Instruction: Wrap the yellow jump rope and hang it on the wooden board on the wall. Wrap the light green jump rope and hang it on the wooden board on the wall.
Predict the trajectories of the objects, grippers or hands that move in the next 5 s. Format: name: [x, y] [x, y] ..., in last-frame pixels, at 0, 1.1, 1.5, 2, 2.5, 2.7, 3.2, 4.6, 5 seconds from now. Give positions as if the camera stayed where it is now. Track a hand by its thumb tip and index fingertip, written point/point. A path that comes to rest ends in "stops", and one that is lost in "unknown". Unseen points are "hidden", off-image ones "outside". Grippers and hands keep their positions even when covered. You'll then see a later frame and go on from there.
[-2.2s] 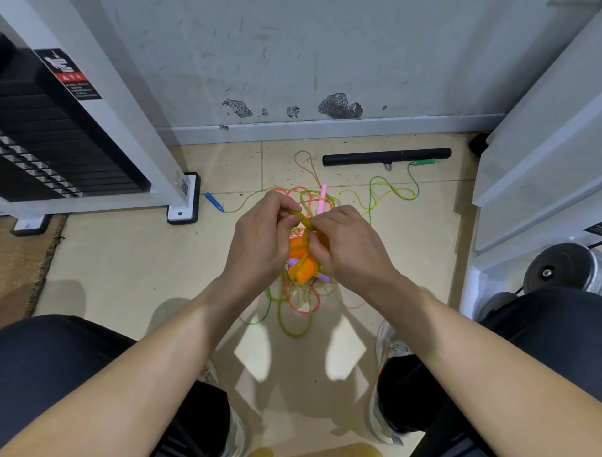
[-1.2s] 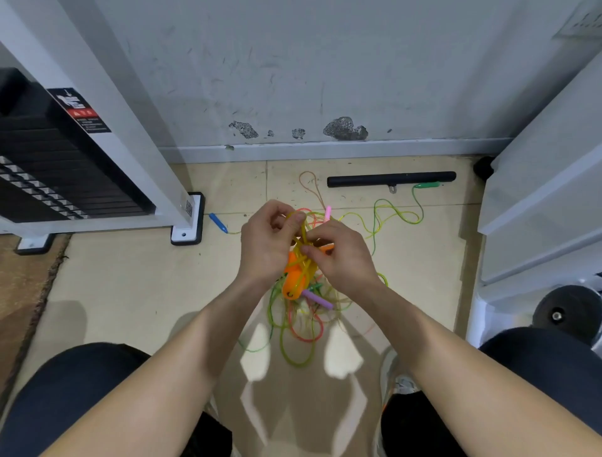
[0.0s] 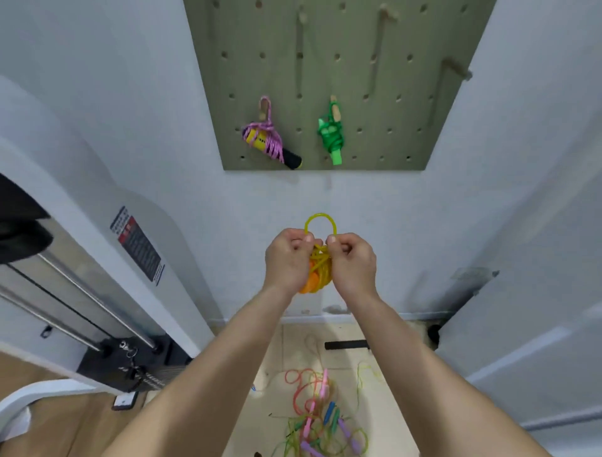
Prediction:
yellow jump rope with orange handles: [318, 269] [441, 124] [428, 119] [429, 111] [437, 112] [437, 112] [437, 112] hidden hidden
light green jump rope with purple handles: [318, 441] [318, 441] [318, 441] [318, 441] [318, 441] [318, 441] [318, 441] [318, 441] [306, 440]
left hand: [306, 235]/[309, 238] [454, 83]/[458, 84] [443, 76]/[448, 76] [425, 85]/[415, 84] [387, 130]/[370, 126] [361, 156]/[344, 153] [309, 269]/[301, 257] outside outside
right hand: [332, 237]/[327, 243] [472, 88]/[469, 88] [451, 82]/[446, 87] [466, 93]/[464, 85] [442, 136]/[443, 133] [412, 155]/[416, 145] [345, 270]/[346, 259] outside [311, 450]/[314, 448]

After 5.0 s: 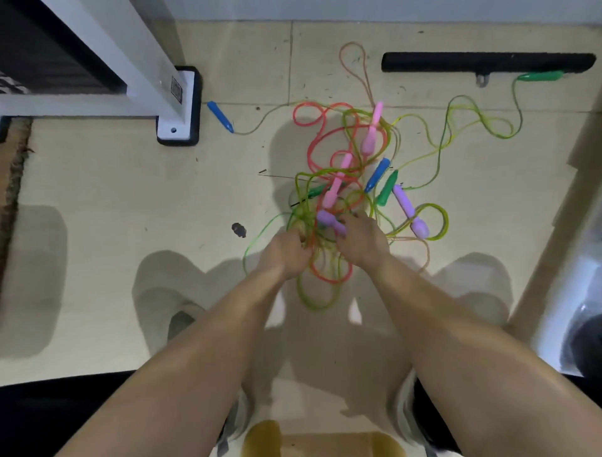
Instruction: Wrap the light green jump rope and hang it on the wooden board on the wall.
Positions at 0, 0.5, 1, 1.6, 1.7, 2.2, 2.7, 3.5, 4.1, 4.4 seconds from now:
light green jump rope with purple handles: [325, 221] [322, 235] [311, 289] [300, 344] [297, 322] [340, 360] [287, 335] [300, 290] [214, 234] [341, 303]
left hand: [312, 242]/[306, 246] [302, 220]/[314, 234] [322, 280]/[321, 286] [266, 335]/[288, 377] [257, 288]/[276, 321] [347, 281]/[321, 326] [331, 336]/[281, 370] [308, 177]/[291, 303] [242, 204]/[207, 249] [366, 333]/[370, 286]
right hand: [337, 229]/[342, 228] [317, 243]/[321, 248] [322, 353]/[315, 331] [386, 253]/[373, 253] [373, 271]/[354, 277] [372, 335]/[363, 334] [347, 267]/[356, 281] [335, 280]/[303, 309] [406, 258]/[387, 282] [423, 154]/[379, 180]

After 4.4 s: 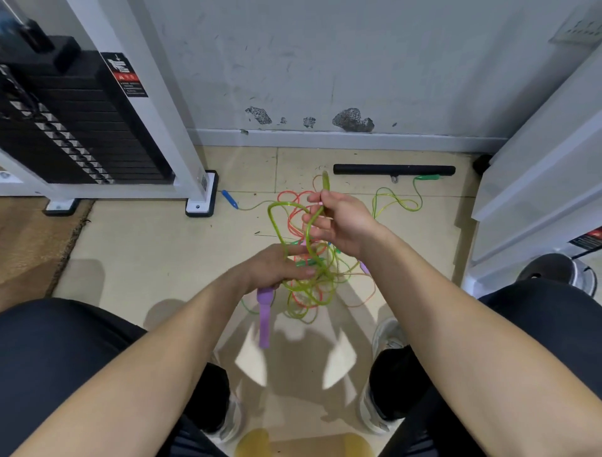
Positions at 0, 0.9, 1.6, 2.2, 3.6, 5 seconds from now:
light green jump rope with purple handles: [303, 256] [299, 235] [287, 256] [319, 254] [238, 198] [301, 197]
left hand: [315, 270]/[317, 256] [289, 187]/[299, 208] [285, 240]/[283, 237] [332, 239]/[327, 233] [191, 133]/[211, 156] [290, 169]/[285, 187]
right hand: [325, 193]/[311, 201] [321, 243]/[305, 251] [325, 209]/[317, 213] [317, 164]/[306, 167] [327, 257]/[333, 274] [307, 252]/[314, 235]

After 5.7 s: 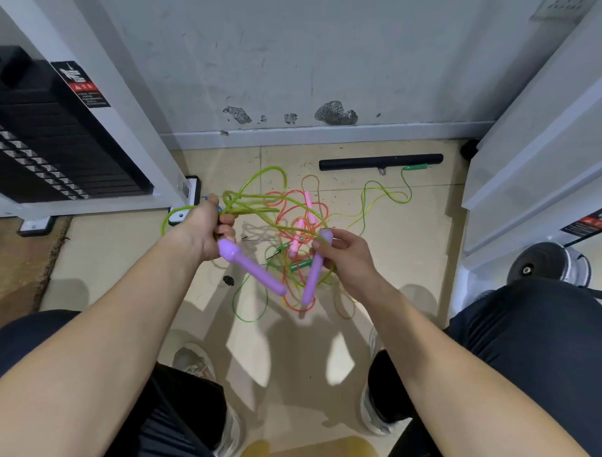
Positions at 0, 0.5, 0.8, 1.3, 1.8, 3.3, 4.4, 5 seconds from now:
light green jump rope with purple handles: [263, 217] [278, 257] [282, 258] [298, 267] [269, 293] [265, 166] [287, 242] [287, 240]
left hand: [217, 196]/[232, 210] [236, 221]/[233, 223] [228, 222]/[232, 227] [274, 225]/[283, 217] [273, 250]/[276, 238] [233, 178]/[240, 186] [294, 227]/[307, 237] [297, 236]/[316, 235]
right hand: [313, 245]/[320, 234] [327, 228]/[330, 229] [357, 183]/[362, 181] [296, 232]/[295, 237] [278, 255]/[281, 260] [375, 134]/[370, 148] [296, 201]/[298, 203] [318, 205]/[317, 196]

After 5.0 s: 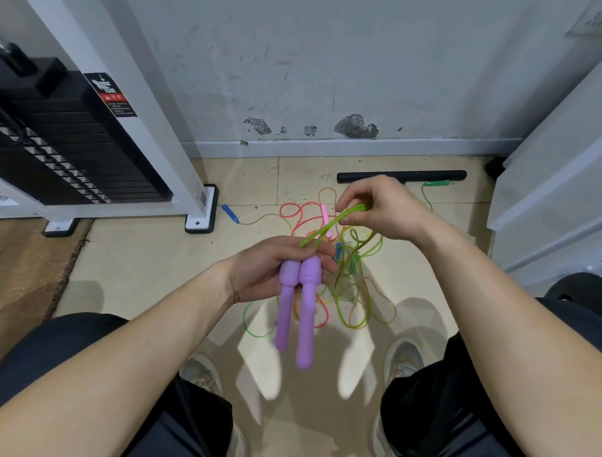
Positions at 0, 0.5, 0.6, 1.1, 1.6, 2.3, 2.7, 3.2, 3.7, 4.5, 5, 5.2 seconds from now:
light green jump rope with purple handles: [306, 259] [304, 267] [305, 269] [310, 276] [291, 249] [287, 241] [289, 235] [290, 223] [287, 215] [271, 245] [295, 237] [298, 247]
left hand: [316, 256]/[336, 256] [316, 267]/[334, 255] [316, 259]/[331, 253] [321, 253]/[312, 279] [280, 221]/[288, 236] [273, 211]/[287, 215] [284, 215]/[295, 203] [290, 220]/[290, 195] [275, 202]/[276, 186] [273, 235]/[285, 217] [280, 225]/[295, 203] [291, 228]/[295, 204]
right hand: [339, 223]/[338, 214] [318, 237]/[325, 239] [316, 242]/[325, 243] [311, 236]/[328, 240] [319, 224]/[316, 235] [285, 263]/[267, 251] [290, 242]/[288, 217] [298, 238]/[292, 209] [279, 256]/[275, 221] [322, 242]/[318, 263] [298, 248]/[319, 245] [303, 246]/[311, 250]

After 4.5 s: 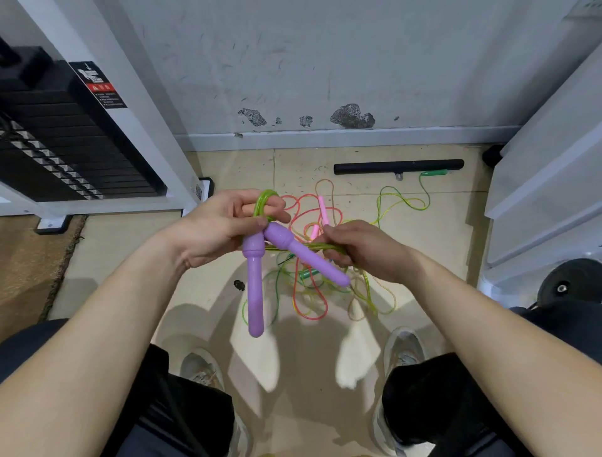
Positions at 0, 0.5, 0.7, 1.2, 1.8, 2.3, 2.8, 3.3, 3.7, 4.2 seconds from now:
light green jump rope with purple handles: [269, 237] [293, 228] [296, 238] [278, 217] [288, 217] [287, 240] [292, 238] [296, 231] [293, 219] [288, 214]
left hand: [271, 227]/[283, 208] [278, 216]/[293, 194] [289, 220]/[292, 195] [262, 206]/[260, 174] [291, 203]/[253, 191] [299, 236]/[294, 198] [291, 231]/[284, 192] [292, 206]/[259, 201] [291, 207]/[255, 196] [289, 198]/[264, 192]
right hand: [321, 233]/[317, 255] [297, 240]/[318, 236] [301, 237]/[310, 241] [286, 250]/[285, 227] [283, 260]/[277, 218] [317, 255]/[334, 261] [315, 230]/[305, 245] [301, 253]/[283, 226] [298, 254]/[291, 217] [290, 246]/[308, 270]

